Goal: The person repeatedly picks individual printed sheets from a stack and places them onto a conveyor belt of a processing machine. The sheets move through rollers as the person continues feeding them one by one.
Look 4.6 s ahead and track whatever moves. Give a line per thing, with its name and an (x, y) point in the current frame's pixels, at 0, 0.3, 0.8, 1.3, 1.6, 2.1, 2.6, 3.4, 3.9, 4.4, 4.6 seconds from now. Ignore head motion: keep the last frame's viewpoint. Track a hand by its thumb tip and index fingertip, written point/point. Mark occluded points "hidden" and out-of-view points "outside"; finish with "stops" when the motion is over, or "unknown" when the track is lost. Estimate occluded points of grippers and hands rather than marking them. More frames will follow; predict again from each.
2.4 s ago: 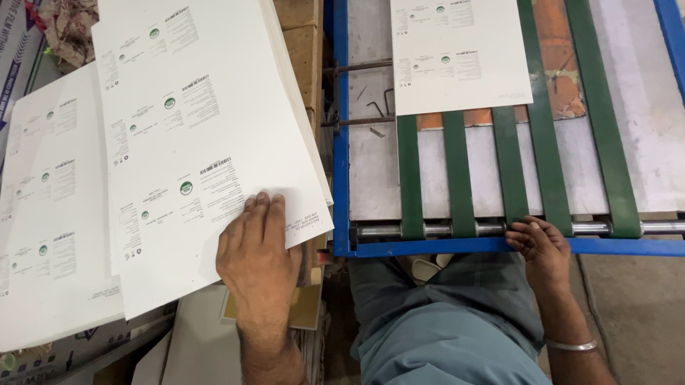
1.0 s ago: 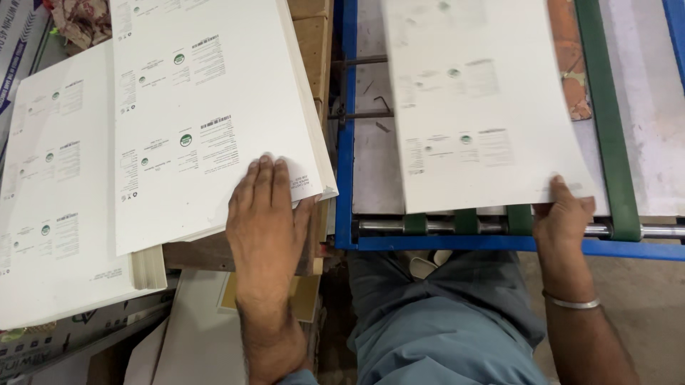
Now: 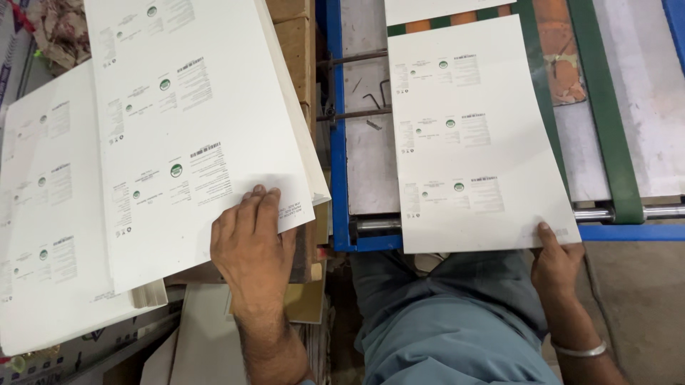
white printed sheet: (473, 130) (468, 115) (472, 87) outside stops
white printed sheet: (193, 107) (191, 109) (192, 107) (182, 107) (168, 87) (165, 77) (167, 74) (164, 73) (166, 71) (166, 73) (167, 78)
left hand: (292, 216)/(273, 190) (295, 215)/(275, 190) (295, 215)/(273, 192) (242, 210)/(226, 185) (240, 167)/(226, 144) (257, 162)/(237, 138) (258, 162)/(237, 136) (251, 161)/(232, 135) (250, 160)/(233, 135) (248, 165)/(232, 139) (244, 164)/(229, 141)
right hand: (542, 220)/(547, 208) (537, 184)/(543, 182) (521, 169)/(510, 167) (538, 199)/(528, 194) (543, 198)/(535, 193) (545, 201)/(537, 196) (544, 201)/(536, 198) (539, 201)/(533, 197) (538, 200)/(532, 195) (537, 201)/(530, 196) (525, 197)/(518, 193)

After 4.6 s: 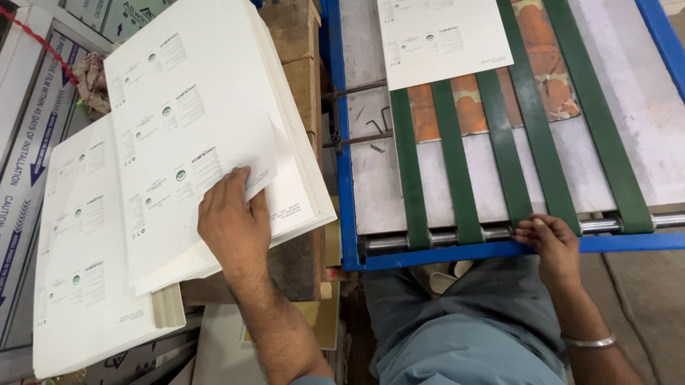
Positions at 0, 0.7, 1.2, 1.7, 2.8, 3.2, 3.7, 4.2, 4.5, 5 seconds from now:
white printed sheet: (189, 115) (327, 157) (476, 144) (472, 131) (464, 68) stops
white printed sheet: hidden (186, 152) (216, 133) (216, 135) (209, 134) (211, 137) (213, 136) (213, 136) (216, 137) (243, 142)
left hand: (257, 190)/(244, 169) (428, 267)/(404, 225) (304, 219)/(280, 194) (299, 224)/(279, 200) (286, 224)/(270, 205) (284, 221)/(268, 204) (294, 222)/(276, 204) (303, 230)/(280, 205) (299, 232)/(281, 209) (332, 225)/(325, 193)
right hand: (535, 212)/(527, 208) (475, 187)/(468, 175) (565, 202)/(569, 187) (546, 186)/(557, 181) (517, 209)/(508, 201) (516, 209)/(509, 200) (522, 209)/(515, 201) (526, 210)/(519, 201) (518, 210)/(509, 203) (441, 223)/(419, 209)

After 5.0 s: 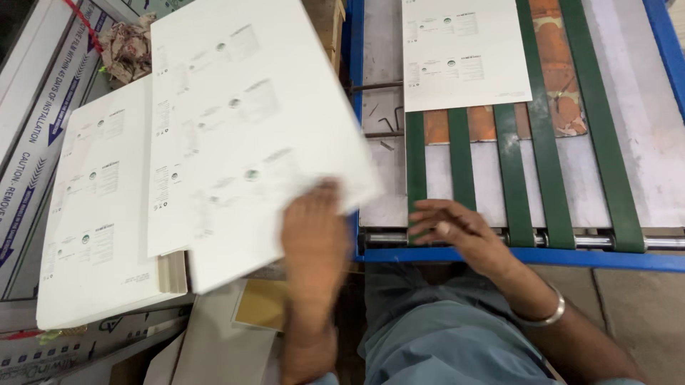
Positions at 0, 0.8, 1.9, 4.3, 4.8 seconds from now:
white printed sheet: (262, 123) (498, 121) (473, 143) hidden (459, 21)
white printed sheet: (163, 123) (235, 115) (216, 81) hidden hidden
left hand: (336, 213)/(333, 182) (302, 216)/(286, 190) (252, 204)/(247, 170) unknown
right hand: (441, 224)/(421, 208) (557, 193)/(568, 183) (496, 272)/(483, 273) unknown

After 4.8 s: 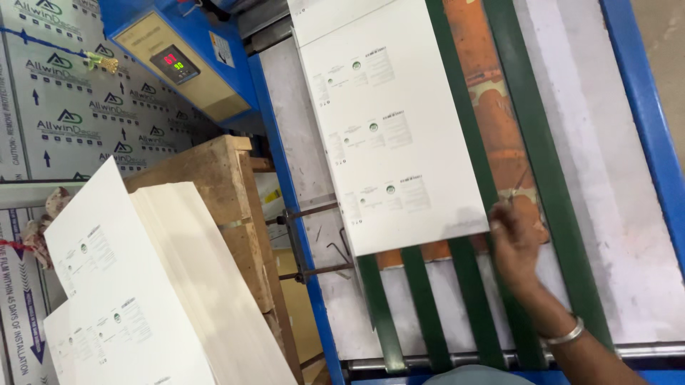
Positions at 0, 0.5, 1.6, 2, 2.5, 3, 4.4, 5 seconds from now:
white printed sheet: hidden hidden hidden hidden hidden outside (182, 355) (182, 356)
right hand: (496, 219)/(499, 202) (440, 278)/(441, 261) (520, 269)/(530, 249) (495, 245)/(514, 231) (468, 236)/(458, 228) (440, 319)/(421, 303) (526, 297)/(529, 279) (494, 258)/(485, 247)

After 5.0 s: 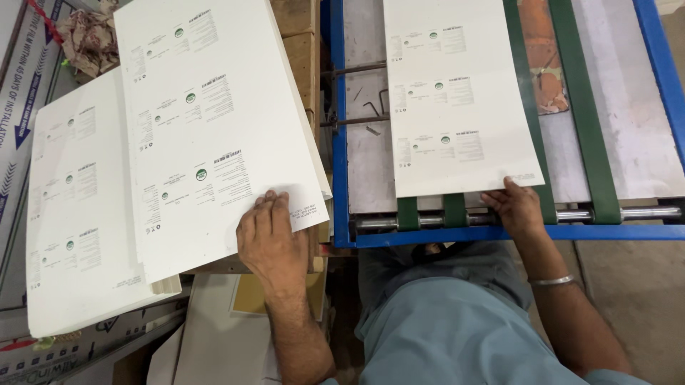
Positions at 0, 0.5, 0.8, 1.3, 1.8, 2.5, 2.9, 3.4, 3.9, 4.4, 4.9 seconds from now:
white printed sheet: (460, 91) (441, 44) (441, 44) (441, 44) (441, 44) (441, 44) hidden hidden hidden hidden hidden
white printed sheet: (216, 115) (211, 115) (214, 115) (272, 155) (446, 92) (461, 139) (452, 103) (441, 56) stops
white printed sheet: hidden hidden hidden (170, 146) (211, 107) (215, 116) (215, 115) (215, 114) (205, 114) (322, 128) (462, 114)
white printed sheet: hidden hidden hidden hidden hidden hidden hidden hidden hidden (194, 126) (217, 116)
left hand: (290, 215)/(282, 196) (277, 217)/(268, 192) (291, 213)/(280, 185) (437, 234)/(424, 195) (307, 198)/(275, 172) (285, 217)/(276, 201) (287, 217)/(277, 199) (283, 230)/(269, 202) (258, 215)/(253, 193) (429, 243)/(409, 204) (298, 207)/(284, 183)
right hand: (505, 166)/(494, 166) (495, 194)/(480, 192) (482, 195)/(466, 189) (449, 195)/(430, 177) (548, 164)/(553, 151) (538, 219)/(540, 209) (518, 163)/(521, 157) (494, 189)/(481, 185) (476, 195)/(460, 187) (470, 186)/(461, 163) (548, 184)/(556, 168)

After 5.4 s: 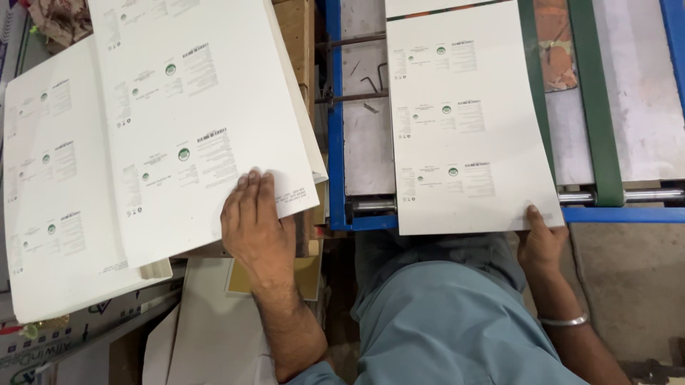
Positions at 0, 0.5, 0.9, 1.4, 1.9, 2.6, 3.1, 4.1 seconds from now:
white printed sheet: (469, 115) (466, 77) (448, 34) (448, 34) (448, 34) (448, 34) (448, 34) hidden
white printed sheet: (200, 94) (203, 97) (204, 96) (270, 98) (394, 75) (469, 113) (467, 109) (457, 37)
white printed sheet: hidden hidden hidden (138, 123) (138, 123) (203, 97) (204, 102) (198, 97)
left hand: (275, 196)/(268, 177) (285, 196)/(270, 184) (287, 209)/(275, 182) (365, 212)/(354, 171) (345, 203)/(316, 169) (287, 196)/(279, 175) (290, 200)/(279, 186) (267, 217)/(260, 184)
right hand: (531, 199)/(534, 190) (517, 148)/(514, 145) (507, 159)/(494, 158) (461, 186)/(440, 168) (519, 149)/(517, 132) (542, 202)/(545, 189) (534, 191)/(537, 179) (493, 180)/(480, 176)

